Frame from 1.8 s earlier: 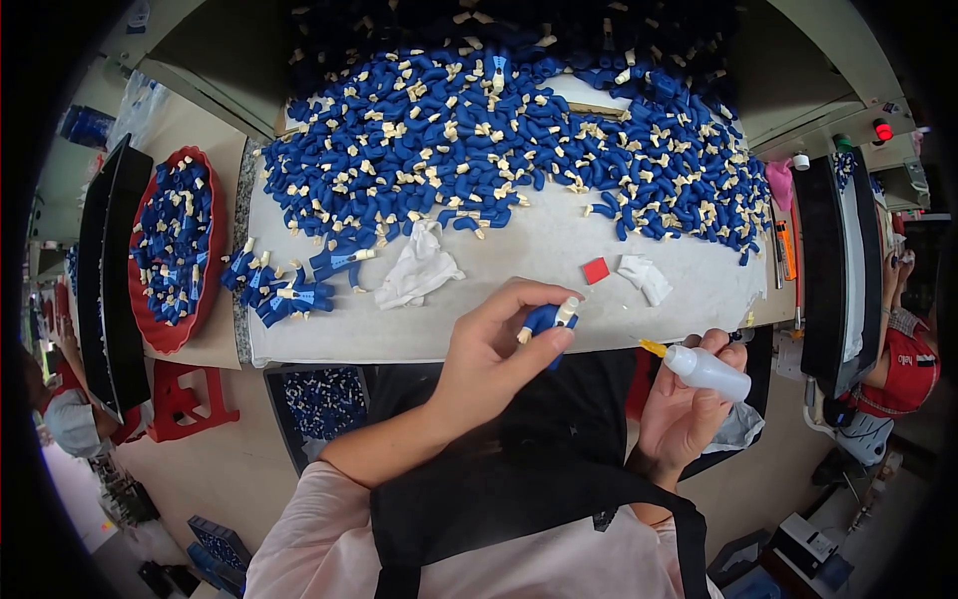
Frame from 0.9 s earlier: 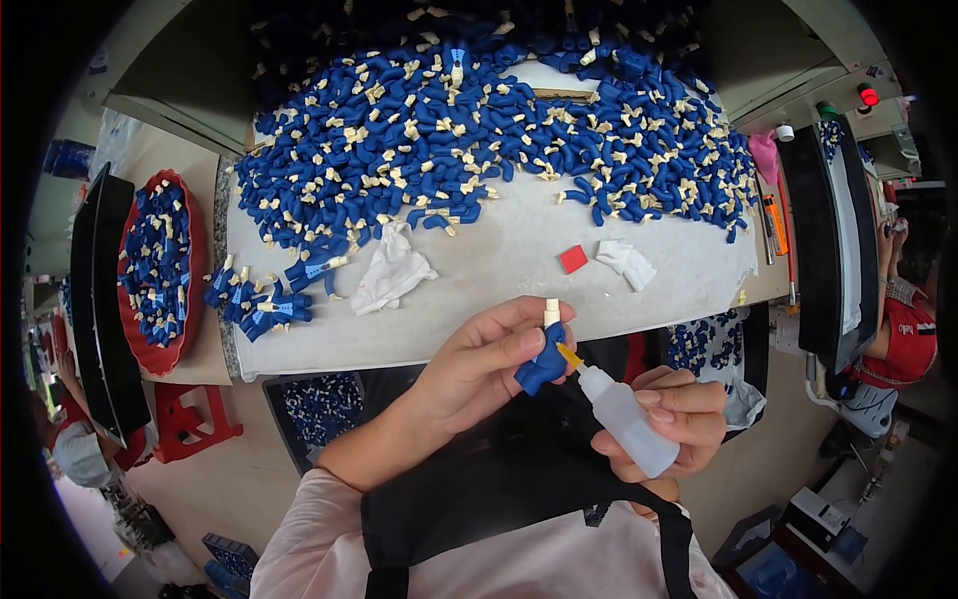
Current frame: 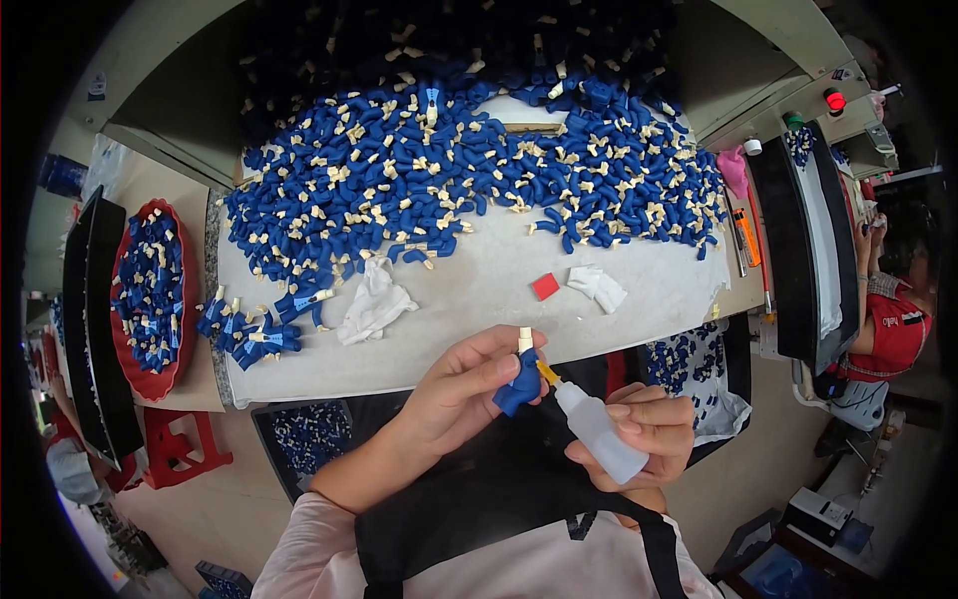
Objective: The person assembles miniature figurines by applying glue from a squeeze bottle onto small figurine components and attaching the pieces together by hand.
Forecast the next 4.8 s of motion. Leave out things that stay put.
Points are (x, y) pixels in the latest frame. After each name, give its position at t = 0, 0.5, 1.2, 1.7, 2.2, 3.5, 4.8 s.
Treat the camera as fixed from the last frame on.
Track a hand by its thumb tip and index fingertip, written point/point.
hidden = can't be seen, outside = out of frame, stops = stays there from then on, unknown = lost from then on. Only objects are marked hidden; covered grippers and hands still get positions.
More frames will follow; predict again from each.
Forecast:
blue figurine body: (522, 379) (523, 370) (510, 355) (500, 344) (459, 349) (475, 344) (510, 350)
glue squeeze bottle with yellow nozzle: (597, 428) (596, 431) (597, 425) (635, 304) (533, 236) (540, 145) (648, 288)
right hand: (554, 452)/(618, 428) (550, 452)/(614, 431) (558, 440)/(621, 420) (623, 319)/(636, 284) (548, 234)/(550, 219) (513, 148)/(513, 134) (610, 275)/(606, 268)

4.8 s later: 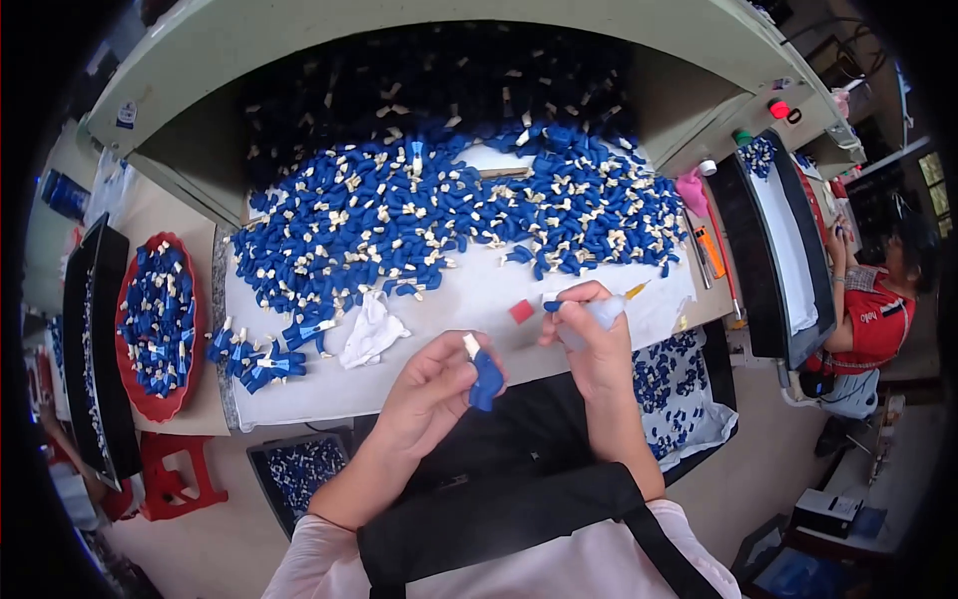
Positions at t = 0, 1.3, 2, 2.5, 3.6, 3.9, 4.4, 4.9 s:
blue figurine body: (485, 376) (447, 384) (497, 385) (496, 379) (499, 390) stops
glue squeeze bottle with yellow nozzle: (602, 313) (539, 289) (582, 353) (574, 387) (574, 370) (576, 372) (578, 375) (572, 400)
small blue figurine arm: (552, 305) (516, 272) (532, 342) (524, 371) (522, 367) (524, 367) (529, 369) (523, 382)
left hand: (466, 373)/(478, 344) (431, 378)/(441, 352) (486, 385)/(497, 350) (489, 382)/(488, 354) (495, 394)/(495, 365) stops
right hand: (566, 306)/(563, 300) (525, 294)/(513, 267) (532, 349)/(532, 335) (523, 382)/(528, 366) (528, 373)/(529, 363) (528, 371)/(529, 363) (530, 377)/(532, 365) (524, 391)/(528, 378)

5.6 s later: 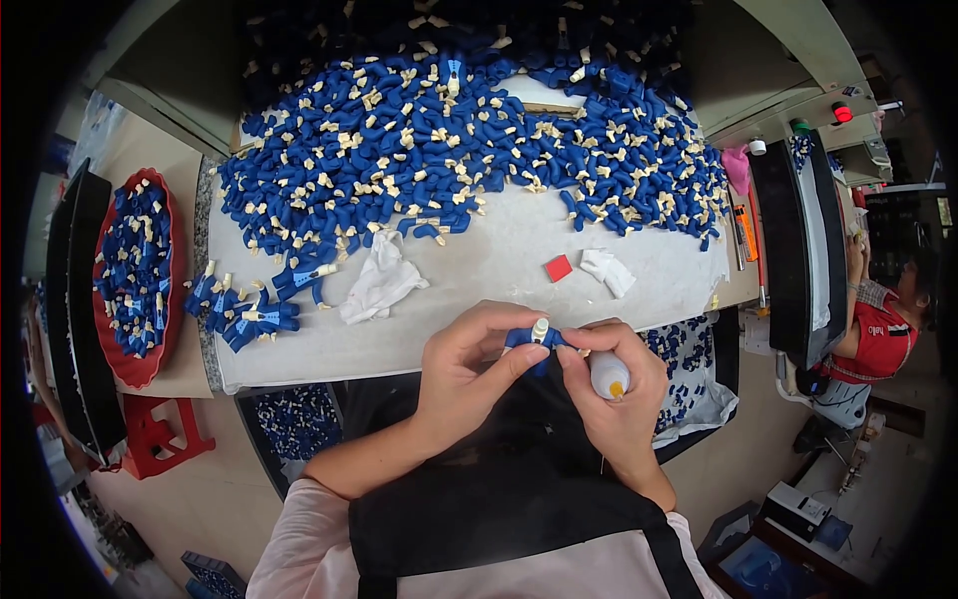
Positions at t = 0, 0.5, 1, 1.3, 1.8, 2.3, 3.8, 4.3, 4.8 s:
glue squeeze bottle with yellow nozzle: (609, 376) (600, 389) (605, 407) (596, 421) (612, 406) (619, 380) (607, 367) (600, 381) (594, 402)
small blue figurine arm: (563, 341) (556, 343) (569, 358) (563, 356) (569, 368) (554, 364) (549, 355) (559, 357) (563, 356)
left hand: (534, 354)/(534, 319) (537, 356)/(536, 326) (537, 364)/(540, 355) (534, 364)/(539, 352) (538, 368)/(543, 357) (536, 376)/(539, 377) (532, 364)/(540, 360) (531, 356)/(533, 347) (533, 357)/(538, 346)
right hand: (562, 355)/(574, 340) (559, 360)/(573, 345) (560, 368)/(575, 341) (562, 376)/(567, 361) (562, 373)/(578, 355) (559, 371)/(564, 360) (556, 353)/(559, 348) (545, 370)/(558, 341) (555, 363)/(574, 349)

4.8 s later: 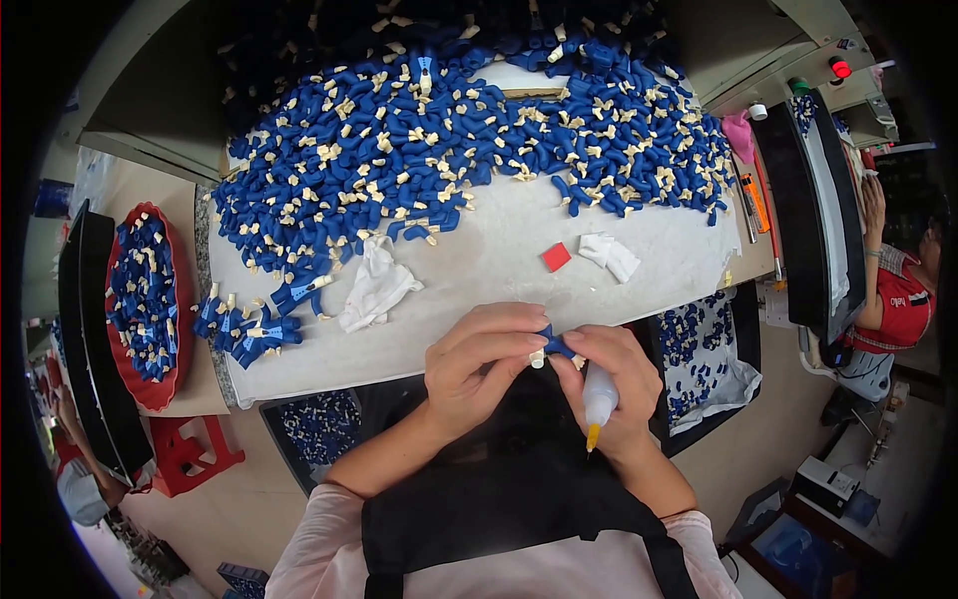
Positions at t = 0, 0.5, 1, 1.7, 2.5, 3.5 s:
blue figurine body: (542, 343) (544, 344) (541, 341) (536, 342) (528, 340) (523, 312)
glue squeeze bottle with yellow nozzle: (599, 395) (594, 395) (623, 353) (613, 337) (643, 363) (598, 340)
small blue figurine arm: (564, 349) (561, 345) (558, 344) (547, 345) (540, 343) (545, 314)
left hand: (534, 352)/(537, 341) (538, 351)/(537, 335) (536, 355)/(542, 342) (536, 361)/(542, 350) (502, 320)/(527, 311) (510, 327)/(508, 300)
right hand: (557, 356)/(573, 341) (560, 350)/(565, 330) (565, 350)/(572, 335) (562, 346)/(564, 340) (585, 350)/(603, 322) (548, 330)/(556, 314)

